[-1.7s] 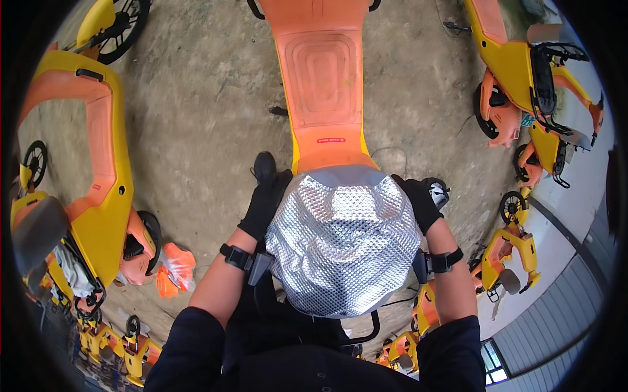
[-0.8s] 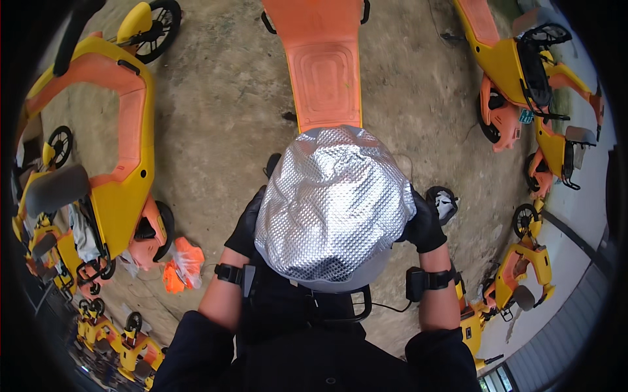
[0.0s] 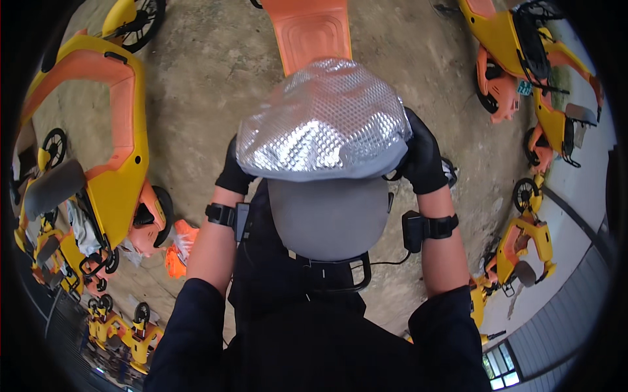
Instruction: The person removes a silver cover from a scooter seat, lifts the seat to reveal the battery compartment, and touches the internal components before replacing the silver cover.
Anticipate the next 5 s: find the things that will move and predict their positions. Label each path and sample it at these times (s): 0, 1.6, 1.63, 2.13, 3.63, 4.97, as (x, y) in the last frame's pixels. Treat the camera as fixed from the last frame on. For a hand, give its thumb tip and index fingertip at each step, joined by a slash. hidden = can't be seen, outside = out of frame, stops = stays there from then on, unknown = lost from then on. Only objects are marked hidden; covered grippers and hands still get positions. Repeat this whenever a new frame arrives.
silver and gray seat cover: (324, 122) (161, 264) (160, 266) (146, 327) (303, 21) outside
gray hinged scooter seat: (329, 206) (323, 184) (325, 180) (306, 86) hidden hidden
left hand: (248, 130)/(263, 123) (149, 270)/(152, 263) (147, 274)/(150, 266) (113, 356)/(97, 331) (192, 68)/(218, 46) (171, 142)/(173, 105)
right hand: (409, 115)/(388, 106) (375, 178)/(404, 134) (375, 169)/(403, 127) (403, 38)/(385, 49) (403, 56)/(405, 39) outside

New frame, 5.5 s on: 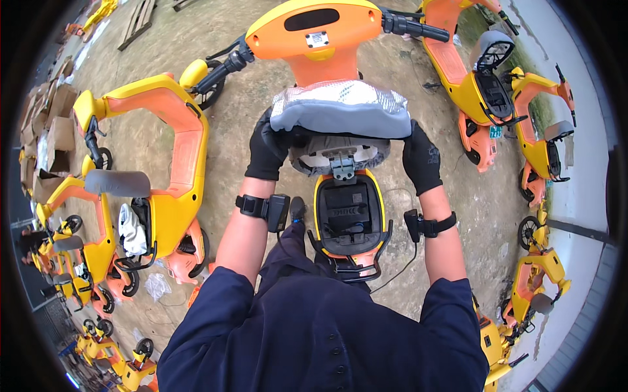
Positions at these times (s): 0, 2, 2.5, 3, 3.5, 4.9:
silver and gray seat cover: (341, 110) (326, 134) (328, 130) (337, 128) stops
gray hinged scooter seat: (339, 150) (300, 152) (308, 150) (328, 152) (340, 145) (351, 138)
left hand: (284, 122)/(291, 106) (294, 148)/(295, 152) (291, 147)/(291, 147) (330, 114)/(320, 101) (332, 107)/(324, 111) (334, 145)/(331, 117)
right hand: (412, 136)/(411, 123) (351, 137)/(357, 108) (333, 114)/(347, 100) (357, 114)/(367, 99) (365, 111)/(370, 116) (363, 143)/(370, 109)

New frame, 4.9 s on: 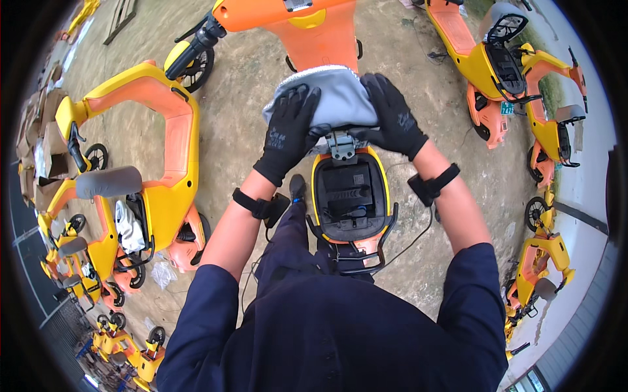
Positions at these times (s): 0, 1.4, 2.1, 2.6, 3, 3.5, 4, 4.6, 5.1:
gray hinged scooter seat: (336, 125) (337, 128) (331, 129) (330, 134) (334, 134) (328, 135) (325, 128) (323, 126) (319, 125)
left hand: (325, 124)/(320, 92) (300, 116)/(310, 80) (288, 123)/(302, 84) (290, 119)/(310, 80) (296, 126)/(309, 86) (307, 132)/(297, 97) (273, 119)/(281, 109) (301, 111)/(301, 115) (301, 102)/(306, 94)
right hand: (360, 120)/(367, 80) (382, 107)/(377, 95) (375, 114)/(375, 111) (374, 127)/(377, 125) (378, 131)/(380, 123) (337, 123)/(335, 86) (346, 119)/(334, 85) (350, 127)/(332, 89) (353, 129)/(337, 92)

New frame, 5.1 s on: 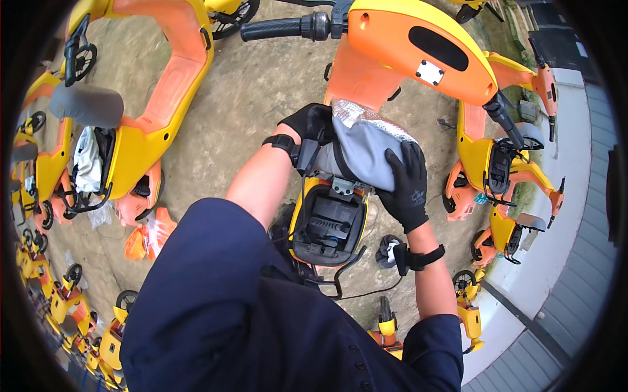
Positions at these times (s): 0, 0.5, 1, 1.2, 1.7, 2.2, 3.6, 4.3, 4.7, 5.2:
silver and gray seat cover: (373, 145) (358, 156) (349, 158) (349, 160) (358, 151) (365, 152) (357, 157) (381, 144) stops
gray hinged scooter seat: (355, 169) (352, 176) (347, 178) (348, 181) (351, 177) (357, 178) hidden (366, 178) (367, 172) (365, 169)
left hand: (338, 127)/(345, 123) (319, 150)/(322, 150) (299, 154)/(311, 152) (295, 157)/(311, 157) (315, 148)/(313, 143) (319, 148)/(324, 141) (318, 161)/(319, 166) (353, 151)/(378, 128) (345, 146)/(372, 120) (342, 143)/(367, 118)
right hand: (379, 186)/(390, 154) (386, 183)/(391, 153) (387, 180)/(392, 154) (386, 183)/(392, 156) (383, 181)/(387, 151) (391, 176)/(389, 147) (380, 181)/(388, 140) (402, 166)/(426, 133) (397, 177)/(413, 160) (427, 171)/(419, 169)

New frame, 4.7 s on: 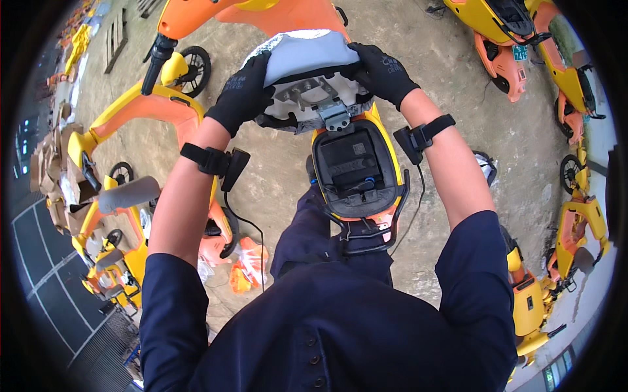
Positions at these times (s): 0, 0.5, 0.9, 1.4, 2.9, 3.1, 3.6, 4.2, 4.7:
silver and gray seat cover: (302, 55) (305, 57) (300, 68) (299, 68) (304, 93) (300, 99) (309, 77) (306, 64) (299, 65)
left hand: (269, 90)/(267, 54) (263, 90)/(262, 56) (259, 96)/(257, 62) (254, 102)/(253, 64) (254, 100)/(260, 63) (249, 103)/(255, 67) (254, 94)/(256, 60) (265, 90)/(266, 53) (277, 70)/(269, 51)
right hand: (351, 74)/(353, 46) (387, 45)/(385, 52) (345, 79)/(350, 86) (336, 65)/(326, 56) (357, 95)/(362, 99) (355, 101)/(361, 105) (358, 90)/(363, 93) (366, 97)/(359, 78) (364, 90)/(363, 85)

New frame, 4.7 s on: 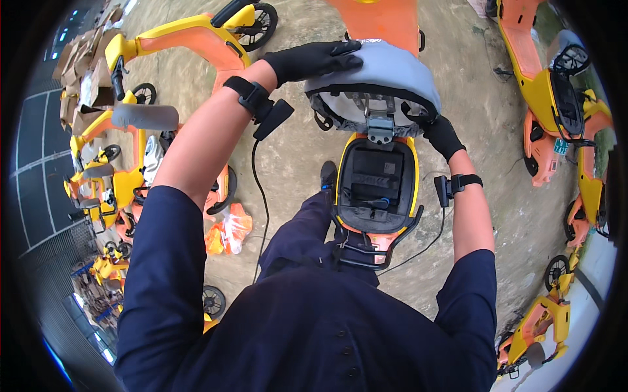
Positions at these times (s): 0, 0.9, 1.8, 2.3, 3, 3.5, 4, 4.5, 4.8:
silver and gray seat cover: (375, 71) (381, 77) (375, 161) (375, 189) (363, 203) (371, 190) (375, 188) stops
gray hinged scooter seat: (371, 106) (382, 103) (375, 118) (372, 126) (395, 118) (395, 118) (395, 118) hidden hidden
left hand: (360, 66)/(356, 45) (387, 51)/(373, 55) (377, 194)/(378, 171) (357, 181)/(362, 178) (363, 164)/(360, 169) (372, 124)/(369, 132) stops
right hand: (420, 120)/(419, 115) (419, 125)/(417, 120) (435, 156)/(421, 156) (422, 177)/(423, 173) (411, 187)/(418, 182) (413, 190)/(420, 182) (419, 142)/(419, 134) (388, 124)/(384, 137) (392, 131)/(392, 142)

